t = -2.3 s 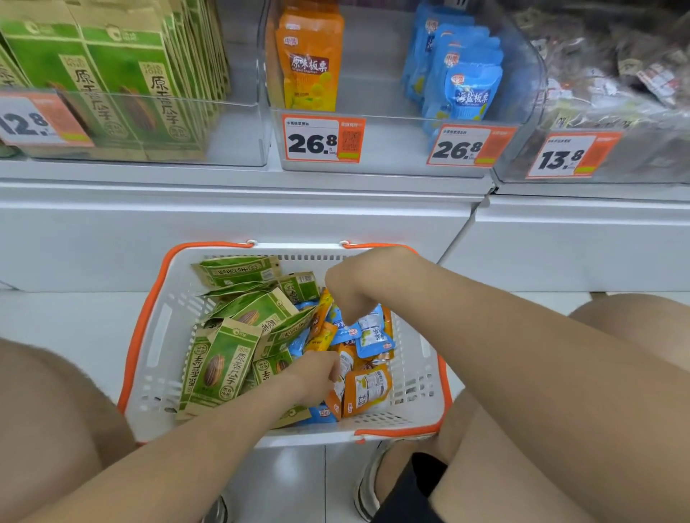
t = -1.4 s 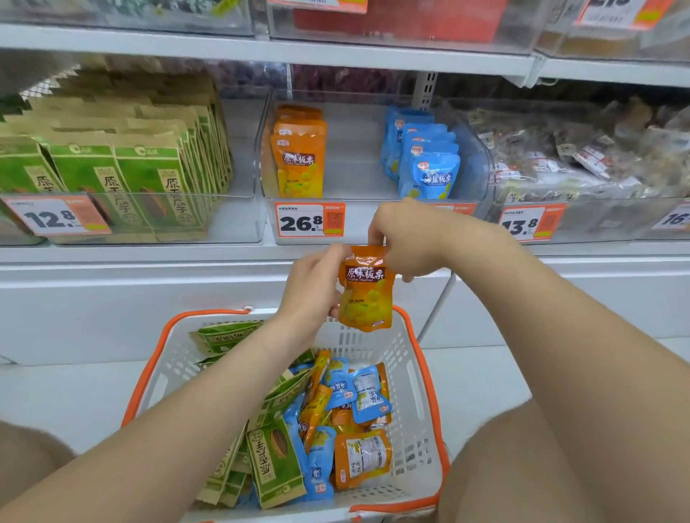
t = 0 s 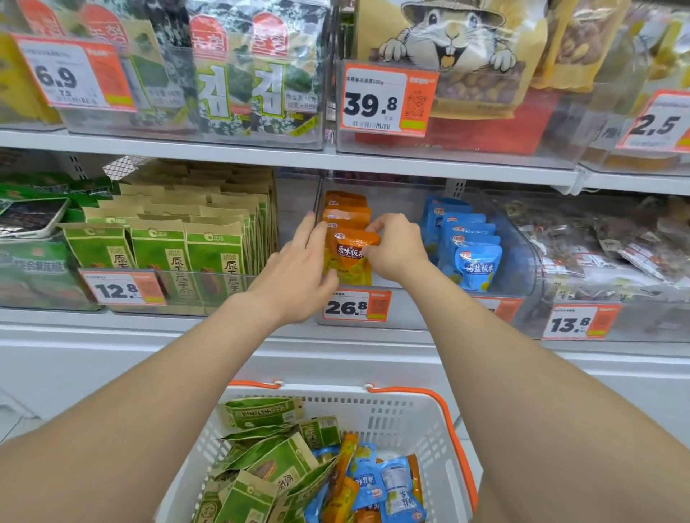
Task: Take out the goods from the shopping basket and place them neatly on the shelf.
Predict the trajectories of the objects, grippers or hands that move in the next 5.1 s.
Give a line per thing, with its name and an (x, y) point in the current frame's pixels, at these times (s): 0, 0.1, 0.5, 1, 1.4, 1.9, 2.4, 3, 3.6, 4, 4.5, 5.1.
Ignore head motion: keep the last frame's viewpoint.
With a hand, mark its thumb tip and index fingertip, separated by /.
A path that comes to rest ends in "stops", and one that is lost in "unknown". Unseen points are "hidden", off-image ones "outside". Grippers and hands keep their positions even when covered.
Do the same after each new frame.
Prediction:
blue chestnut pouch: (368, 482) (368, 482) (368, 482) (368, 482) (368, 482) (368, 482) (376, 467) (394, 455) (445, 363) (479, 246) (478, 271) (483, 271)
left hand: (336, 268)/(325, 221) (336, 267)/(325, 220) (336, 268)/(325, 222) (335, 308)/(336, 302) (353, 443)/(354, 439) outside/(372, 500) (354, 491)/(351, 502) (387, 428)/(391, 431) (427, 323)/(419, 325) (478, 251)/(466, 233) (486, 278)/(464, 269) (487, 280)/(461, 264)
right hand: (367, 248)/(367, 233) (359, 249)/(360, 234) (352, 263)/(360, 253) (378, 274)/(384, 286) (412, 454)/(410, 445) (407, 444)/(401, 434) (404, 434)/(399, 432) (425, 412)/(436, 421) (450, 343)/(447, 328) (510, 239)/(500, 218) (509, 275)/(504, 258) (517, 270)/(501, 253)

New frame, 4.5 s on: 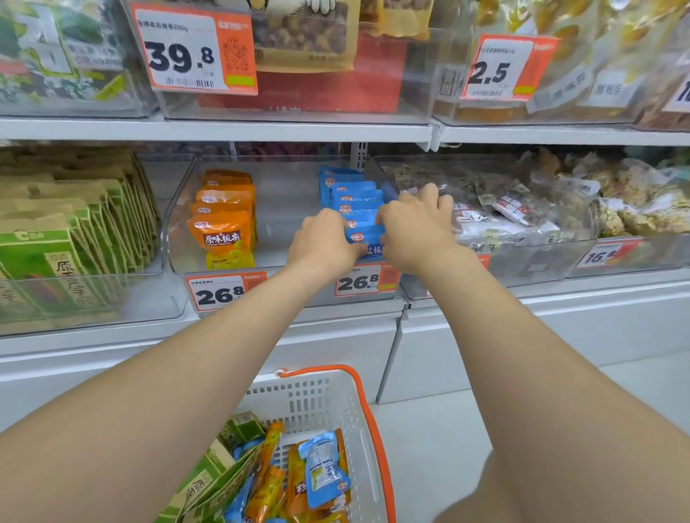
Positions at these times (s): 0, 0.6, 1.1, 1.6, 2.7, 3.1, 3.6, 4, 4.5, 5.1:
left hand: (370, 245)/(351, 239) (372, 246)/(346, 234) (377, 261)/(368, 236) (354, 261)/(373, 249) (332, 193)/(347, 192) (324, 174)/(348, 190) (332, 211)/(343, 219) (349, 209)/(370, 200) (342, 208)/(359, 212) (249, 343)/(252, 342)
right hand: (389, 239)/(386, 222) (397, 233)/(383, 218) (393, 237)/(389, 213) (398, 246)/(393, 205) (389, 184)/(391, 197) (390, 191)/(389, 199) (371, 248)/(364, 224) (371, 249)/(372, 228) (364, 247)/(368, 217) (296, 398)/(297, 390)

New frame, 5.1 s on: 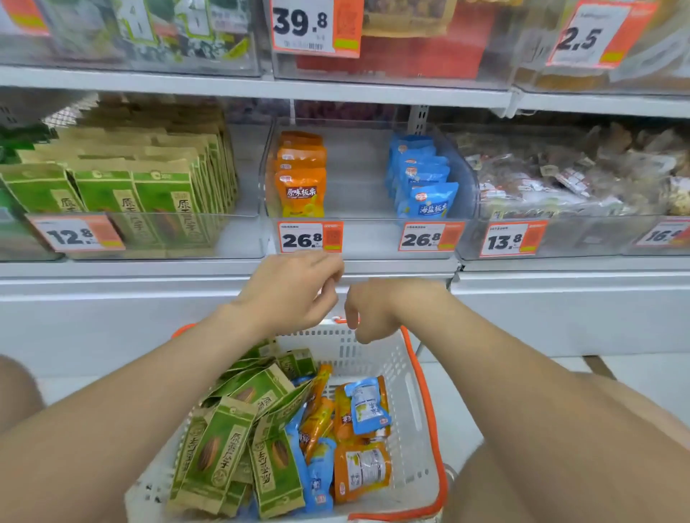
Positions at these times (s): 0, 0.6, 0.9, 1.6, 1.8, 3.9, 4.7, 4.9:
green sunflower seed packet: (285, 409) (290, 404) (277, 418) (280, 307) (269, 278) (246, 129) (246, 144) (246, 144)
left hand: (329, 281)/(331, 281) (254, 419)/(269, 397) (247, 402)/(265, 399) (262, 285)/(279, 293) (252, 265)/(262, 256) (203, 184)/(178, 161) (195, 190)/(182, 152) (187, 185)/(179, 178)
right hand: (362, 333)/(360, 329) (314, 381)/(313, 377) (311, 359)/(294, 355) (271, 284)/(260, 284) (266, 263)/(262, 247) (251, 168)/(245, 142) (235, 185)/(238, 174) (234, 195)/(237, 192)

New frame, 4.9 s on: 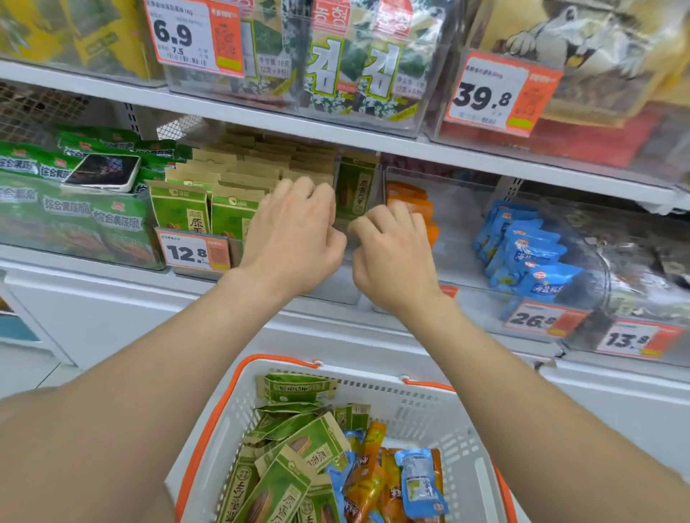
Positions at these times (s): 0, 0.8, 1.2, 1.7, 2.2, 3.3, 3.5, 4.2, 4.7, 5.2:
green sunflower seed packet: (275, 491) (275, 491) (272, 518) (340, 413) (384, 207) (351, 185) (348, 183) (359, 212) stops
left hand: (332, 231)/(326, 222) (258, 505)/(321, 465) (293, 491)/(291, 483) (359, 365)/(345, 356) (333, 247)/(325, 214) (323, 265)/(316, 183) (324, 265)/(315, 181) (321, 266)/(281, 172) (345, 380)/(340, 369) (336, 467)/(335, 460)
right hand: (367, 245)/(363, 240) (379, 453)/(373, 455) (366, 462)/(365, 453) (356, 386)/(370, 383) (414, 222)/(422, 219) unknown

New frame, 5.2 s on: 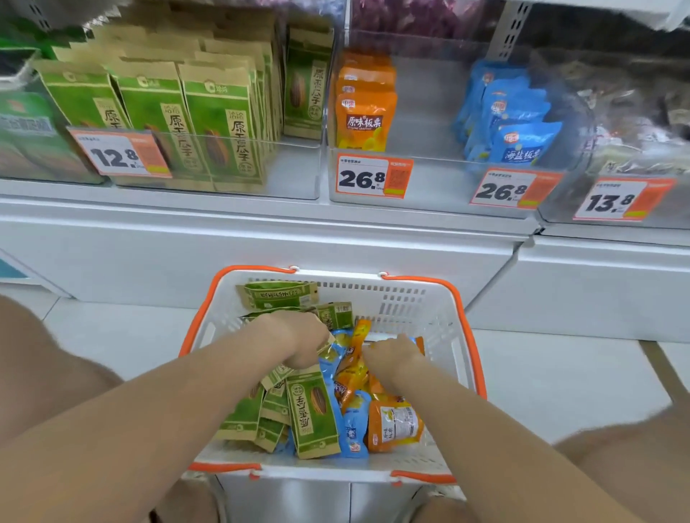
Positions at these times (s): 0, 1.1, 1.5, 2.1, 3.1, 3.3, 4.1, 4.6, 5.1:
orange chestnut pouch: (359, 340) (353, 264) (383, 116) (363, 132) (361, 126) (361, 125) stops
left hand: (312, 351)/(315, 347) (352, 272)/(359, 254) (368, 168)/(346, 126) (333, 176)/(321, 125) (330, 174)/(320, 130) (333, 179)/(321, 132) (358, 321)/(355, 322) (333, 410)/(360, 391) (337, 380)/(340, 380)
right hand: (389, 370)/(371, 351) (372, 256)/(348, 233) (404, 95)/(390, 60) (372, 123)/(365, 103) (353, 163)/(369, 153) (353, 157)/(374, 149) (398, 313)/(406, 310) (397, 340)/(395, 334) (388, 326)/(378, 313)

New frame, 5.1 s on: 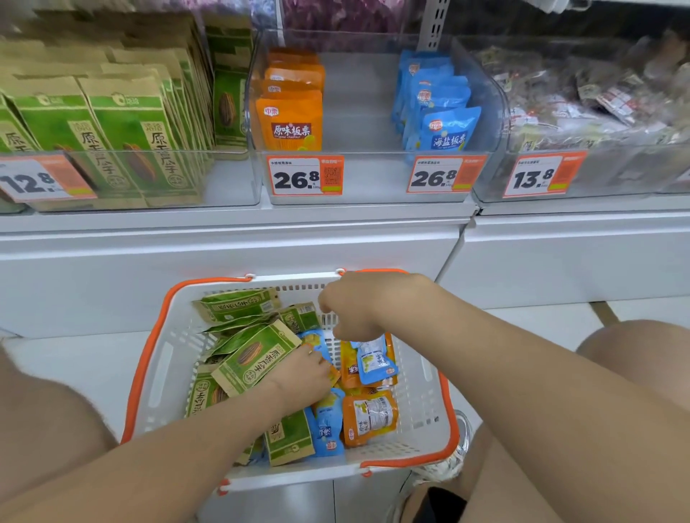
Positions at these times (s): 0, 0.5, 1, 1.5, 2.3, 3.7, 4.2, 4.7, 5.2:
orange chestnut pouch: (329, 373) (344, 293) (333, 104) (300, 125) (290, 138) stops
blue chestnut pouch: (374, 359) (374, 359) (374, 359) (374, 359) (374, 359) (347, 330) (335, 296) (384, 155) (462, 103)
left hand: (305, 381)/(309, 380) (326, 268)/(331, 277) (270, 161)/(259, 131) (261, 164)/(250, 107) (257, 219)/(262, 179) (308, 368)/(304, 371) (344, 322)/(330, 279) (403, 186)/(394, 174) (427, 172)/(417, 116)
right hand: (341, 321)/(332, 310) (367, 279)/(351, 240) (337, 110)/(338, 48) (310, 133)/(292, 98) (322, 224)/(321, 218) (373, 354)/(353, 332) (363, 276)/(346, 280) (415, 115)/(372, 103) (497, 85)/(460, 63)

